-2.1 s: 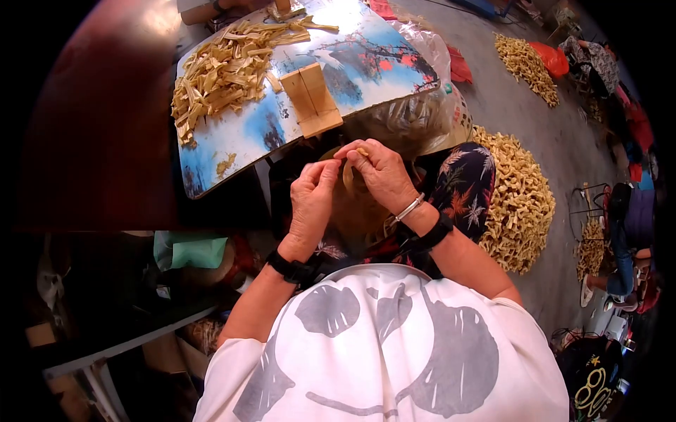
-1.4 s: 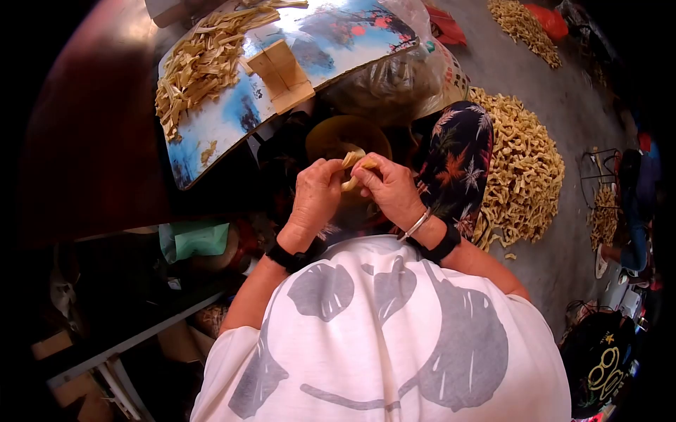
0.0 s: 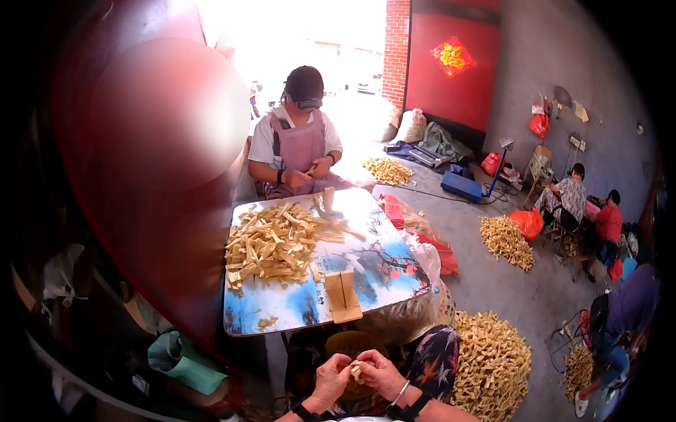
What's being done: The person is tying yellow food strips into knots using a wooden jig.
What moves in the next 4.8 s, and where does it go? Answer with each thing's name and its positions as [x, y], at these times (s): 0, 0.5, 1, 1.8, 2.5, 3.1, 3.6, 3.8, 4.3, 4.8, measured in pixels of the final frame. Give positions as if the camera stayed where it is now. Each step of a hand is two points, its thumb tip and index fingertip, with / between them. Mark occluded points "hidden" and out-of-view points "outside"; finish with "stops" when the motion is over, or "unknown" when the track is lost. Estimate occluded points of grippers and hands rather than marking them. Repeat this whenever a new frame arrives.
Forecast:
yellow food strip: [356, 369] [333, 360] [311, 353] [357, 364] [367, 359] [344, 283] [328, 309] [362, 321] [356, 349] [370, 370]
left hand: [350, 366]/[350, 361] [319, 356]/[319, 356] [314, 356]/[317, 351] [354, 374]/[355, 365] [360, 366]/[362, 373] [335, 285]/[332, 287] [329, 299]/[336, 299] [357, 328]/[359, 320] [358, 354]/[365, 357] [360, 373]/[368, 364]
right hand: [360, 363]/[359, 358] [343, 361]/[341, 361] [325, 360]/[327, 357] [352, 358]/[355, 359] [365, 355]/[366, 355] [356, 281]/[359, 281] [365, 306]/[366, 302] [361, 326]/[364, 318] [366, 378]/[362, 370] [370, 367]/[370, 368]

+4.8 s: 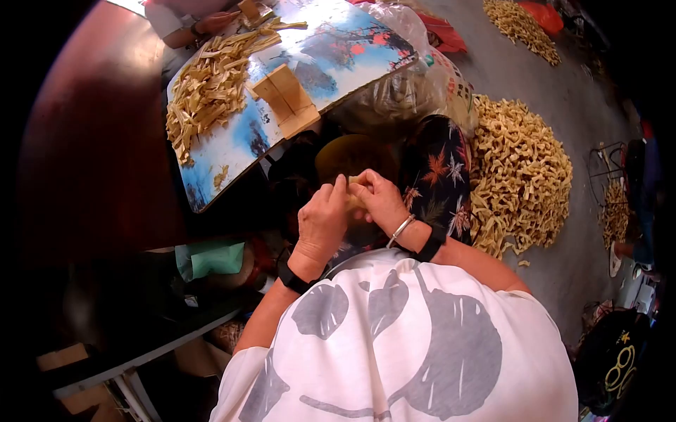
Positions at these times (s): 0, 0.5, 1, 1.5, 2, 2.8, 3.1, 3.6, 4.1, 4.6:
yellow food strip: [353, 192] [363, 186] [363, 182] [337, 183] [339, 189] [318, 170] [322, 176] [284, 104] [269, 95] [246, 134]
left hand: [339, 201]/[346, 184] [361, 193]/[364, 180] [362, 191]/[360, 189] [338, 191]/[341, 180] [343, 199]/[345, 201] [311, 190]/[319, 203] [312, 188]/[317, 203] [274, 115]/[274, 117] [262, 102]/[267, 102] [244, 141]/[255, 139]
right hand: [353, 188]/[355, 188] [364, 187]/[359, 188] [365, 179]/[354, 187] [355, 188]/[353, 194] [335, 179]/[341, 181] [312, 179]/[320, 180] [319, 171]/[324, 173] [292, 89]/[300, 92] [302, 82]/[305, 82] [416, 139]/[411, 128]

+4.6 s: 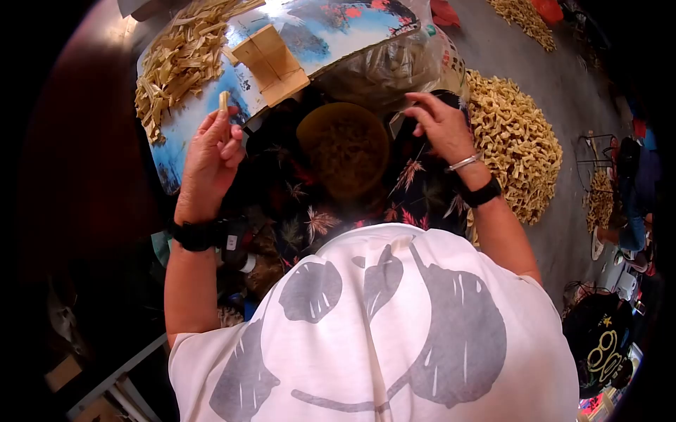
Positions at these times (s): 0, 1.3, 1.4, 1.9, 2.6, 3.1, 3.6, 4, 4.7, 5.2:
long yellow food strip: hidden [509, 156] [532, 156] [587, 158] [444, 55] [366, 117] [335, 160] [334, 158] [332, 149] [360, 173]
left hand: [221, 111]/[234, 108] [413, 101]/[418, 88] [454, 126]/[463, 100] [542, 173]/[533, 180] [559, 21]/[543, 35] [330, 157]/[327, 134] [338, 168]/[343, 165] [322, 155]/[326, 159] [337, 150]/[363, 150] [355, 174]/[356, 173]
right hand: [417, 112]/[410, 99] [524, 145]/[525, 146] [550, 144]/[550, 142] [624, 191]/[628, 164] [524, 172]/[525, 166] [402, 90]/[381, 77] [328, 143]/[331, 119] [344, 170]/[348, 164] [340, 176]/[331, 158] [364, 156]/[365, 157]

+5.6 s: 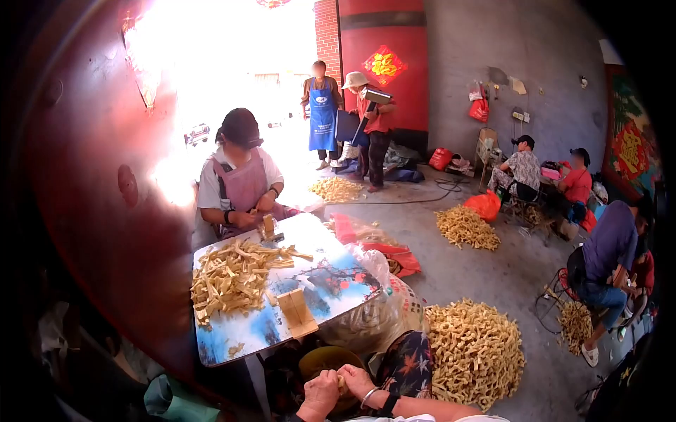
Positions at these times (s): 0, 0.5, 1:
long yellow food strip: [342, 384] [334, 382] [328, 372]
left hand: [335, 381]/[332, 379] [326, 376]/[324, 372] [321, 372]/[323, 371]

